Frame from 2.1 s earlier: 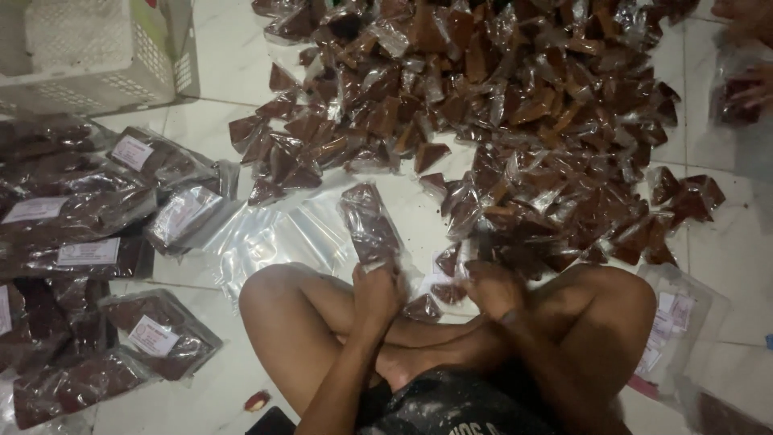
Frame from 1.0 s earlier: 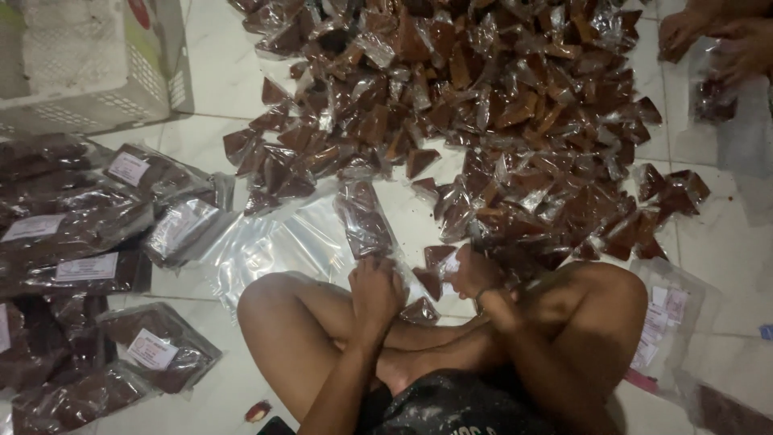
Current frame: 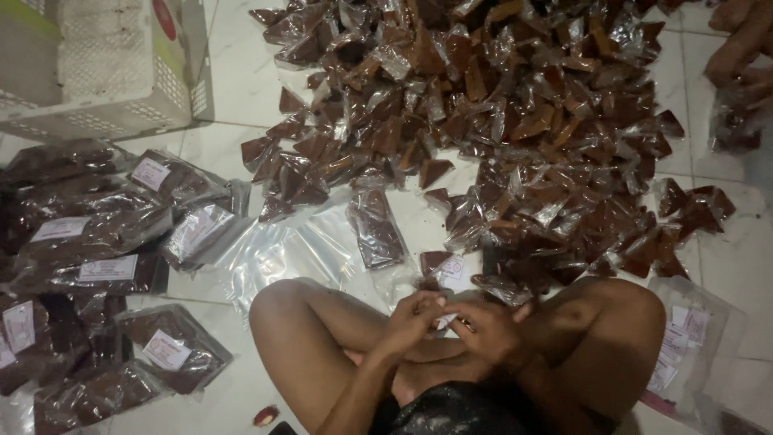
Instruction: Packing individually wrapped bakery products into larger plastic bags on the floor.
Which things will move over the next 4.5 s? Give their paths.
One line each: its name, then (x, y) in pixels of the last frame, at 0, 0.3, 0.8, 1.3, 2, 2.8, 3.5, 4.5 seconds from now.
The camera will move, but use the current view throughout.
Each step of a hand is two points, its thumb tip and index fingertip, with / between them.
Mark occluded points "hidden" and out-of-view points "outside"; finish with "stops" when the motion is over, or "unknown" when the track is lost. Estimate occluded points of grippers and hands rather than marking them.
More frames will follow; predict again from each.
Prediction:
white paper label: (444, 320) (434, 309) (443, 319) (436, 314) (428, 309) (431, 307) (431, 304) (427, 318)
left hand: (442, 302)/(446, 308) (425, 299)/(426, 293) (432, 308)/(433, 291) (408, 299)/(402, 289) (410, 298)/(403, 283) (418, 303)/(415, 294) (414, 293)/(410, 285) (411, 297)/(408, 300)
right hand: (456, 325)/(444, 310) (448, 328)/(441, 296) (443, 322)/(442, 314) (440, 308)/(445, 313) (429, 305)/(433, 307) (423, 304)/(418, 297) (426, 305)/(429, 286) (420, 310)/(427, 299)

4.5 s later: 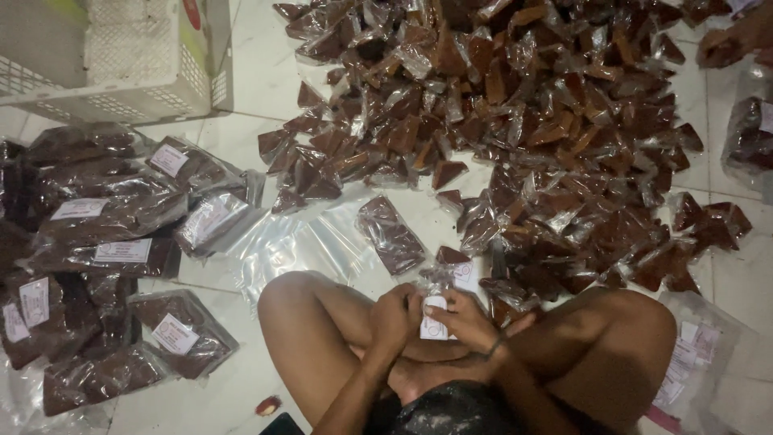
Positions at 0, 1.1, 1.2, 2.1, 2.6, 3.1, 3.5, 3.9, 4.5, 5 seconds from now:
clear plastic bag filled with brown cakes: (393, 237) (399, 244) (400, 247) (394, 239) (397, 242) (395, 225) (389, 219) (381, 218) stops
white paper label: (435, 318) (413, 279) (409, 272) (391, 247) (395, 243) (393, 226) (391, 213) (378, 218) stops
wrapped triangular brown cake: hidden hidden hidden hidden hidden hidden hidden hidden (442, 254) (423, 236)
left hand: (420, 296)/(417, 299) (449, 322)/(444, 328) (452, 326)/(452, 325) (390, 233)/(377, 211) (385, 228)/(383, 213) (418, 242)/(394, 213) (419, 235)/(402, 204) (425, 241)/(433, 224) (430, 243)/(428, 223) (423, 236)/(415, 215)
right hand: (428, 310)/(436, 299) (430, 282)/(434, 292) (425, 276)/(433, 285) (406, 272)/(412, 270) (401, 267)/(416, 272) (417, 262)/(411, 257) (433, 238)/(444, 214) (382, 18)/outside (439, 150)/(457, 124) (427, 240)/(420, 211)

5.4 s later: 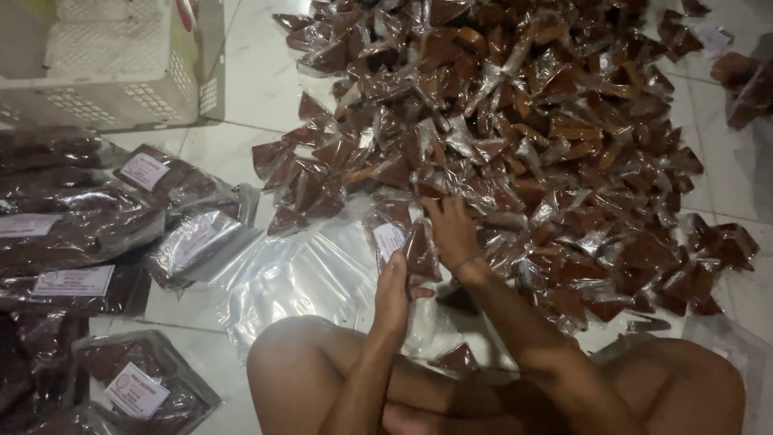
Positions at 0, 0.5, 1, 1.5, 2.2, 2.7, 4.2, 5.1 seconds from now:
clear plastic bag filled with brown cakes: (389, 242) (389, 242) (389, 242) (389, 242) (389, 242) (389, 242) (394, 259) (390, 280)
white paper label: (389, 240) (389, 240) (389, 240) (389, 240) (389, 240) (389, 240) (389, 240) (387, 282)
wrapped triangular brown cake: (419, 251) (432, 287) (439, 295) (417, 284) (425, 277) (423, 284) (457, 288) (466, 327)
wrapped triangular brown cake: hidden (465, 283) (488, 275) (470, 287) (466, 259) (457, 282) (459, 279) (473, 321)
left hand: (396, 257)/(413, 246) (414, 274)/(436, 274) (423, 273)/(449, 258) (389, 260)/(416, 254) (422, 270)/(424, 252) (408, 266)/(427, 254) (416, 357)/(420, 322) (446, 363)/(454, 320)
right hand: (426, 226)/(425, 204) (457, 266)/(468, 251) (511, 269)/(483, 261) (479, 266)/(475, 269) (467, 291)/(471, 270) (453, 290)/(468, 267) (461, 309)/(459, 270) (456, 352)/(444, 334)

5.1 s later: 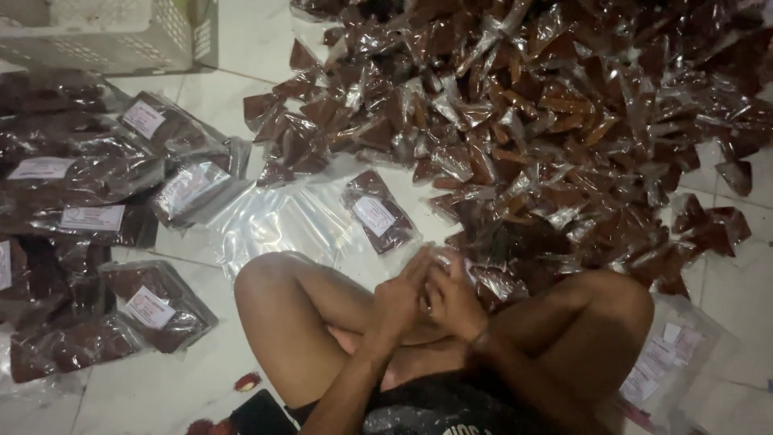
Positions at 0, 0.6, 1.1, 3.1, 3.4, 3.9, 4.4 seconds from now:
clear plastic bag filled with brown cakes: (378, 214) (380, 220) (364, 208) (350, 223) (359, 228) (398, 222) (444, 283)
white paper label: (373, 215) (376, 216) (358, 205) (341, 213) (350, 222) (392, 211) hidden
wrapped triangular brown cake: (442, 263) (421, 269) (419, 275) (366, 267) (385, 251) (406, 246) hidden
wrapped triangular brown cake: (449, 259) (428, 263) (427, 270) (372, 273) (392, 257) (409, 254) hidden
left hand: (420, 292)/(433, 256) (400, 269)/(401, 267) (388, 280)/(392, 247) (409, 289)/(424, 270) (410, 312)/(410, 289) (410, 296)/(417, 285) (425, 297)/(418, 249)
right hand: (430, 284)/(422, 268) (421, 289)/(425, 256) (437, 277)/(428, 259) (469, 361)/(489, 296) (406, 279)/(415, 269) (413, 276)/(415, 261) (496, 315)/(503, 297)

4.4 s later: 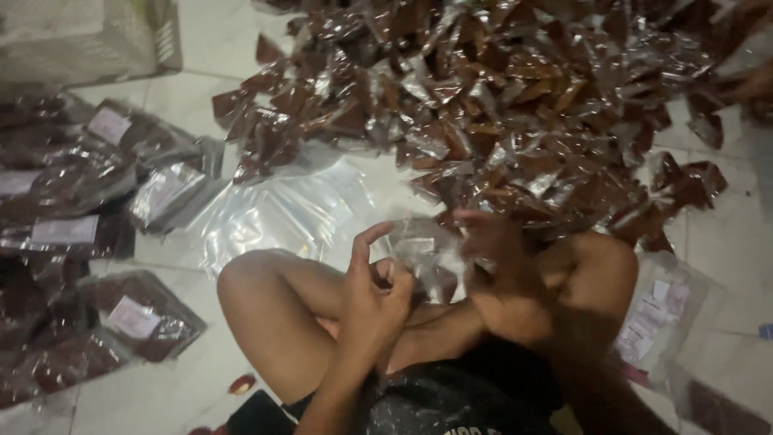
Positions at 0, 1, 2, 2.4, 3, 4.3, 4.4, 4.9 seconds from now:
clear plastic bag filled with brown cakes: (420, 260) (458, 285) (465, 288) (480, 292) (477, 301) (437, 266) (437, 269) (429, 263)
left hand: (401, 275)/(390, 228) (454, 285)/(462, 280) (460, 268)/(468, 275) (468, 304)/(464, 304) (472, 307)/(475, 309) (428, 244)/(433, 253) (431, 247)/(436, 255) (428, 239)/(423, 228)
right hand: (478, 288)/(482, 269) (463, 327)/(454, 300) (492, 272)/(482, 263) (537, 280)/(531, 268) (518, 304)/(527, 326) (438, 250)/(442, 238) (438, 250)/(437, 239) (437, 256)/(440, 250)

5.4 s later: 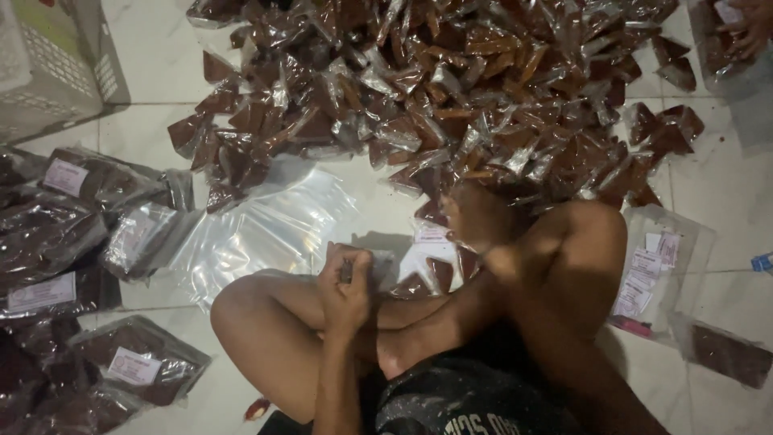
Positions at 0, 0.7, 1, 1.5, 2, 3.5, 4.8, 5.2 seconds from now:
clear plastic bag filled with brown cakes: (368, 272) (401, 264) (411, 269) (409, 269) (411, 266) hidden outside outside
small metal stapler: hidden (474, 195) (433, 211) (425, 223) (423, 220) (425, 271) hidden hidden
empty clear plastic bag: hidden hidden hidden hidden (281, 230) (271, 223) (368, 238) (367, 236)
left hand: (368, 254)/(375, 262) (409, 247)/(410, 258) (419, 241)/(421, 252) (420, 239)/(420, 250) (429, 282)/(404, 233) (277, 220)/(269, 225) (396, 277)/(361, 227) (381, 276)/(371, 270)
right hand: (515, 255)/(543, 250) (456, 181)/(453, 197) (428, 189)/(432, 205) (422, 189)/(418, 217) (433, 177)/(416, 216) (417, 255)/(414, 244) (388, 245)/(387, 238) (389, 235)/(387, 229)

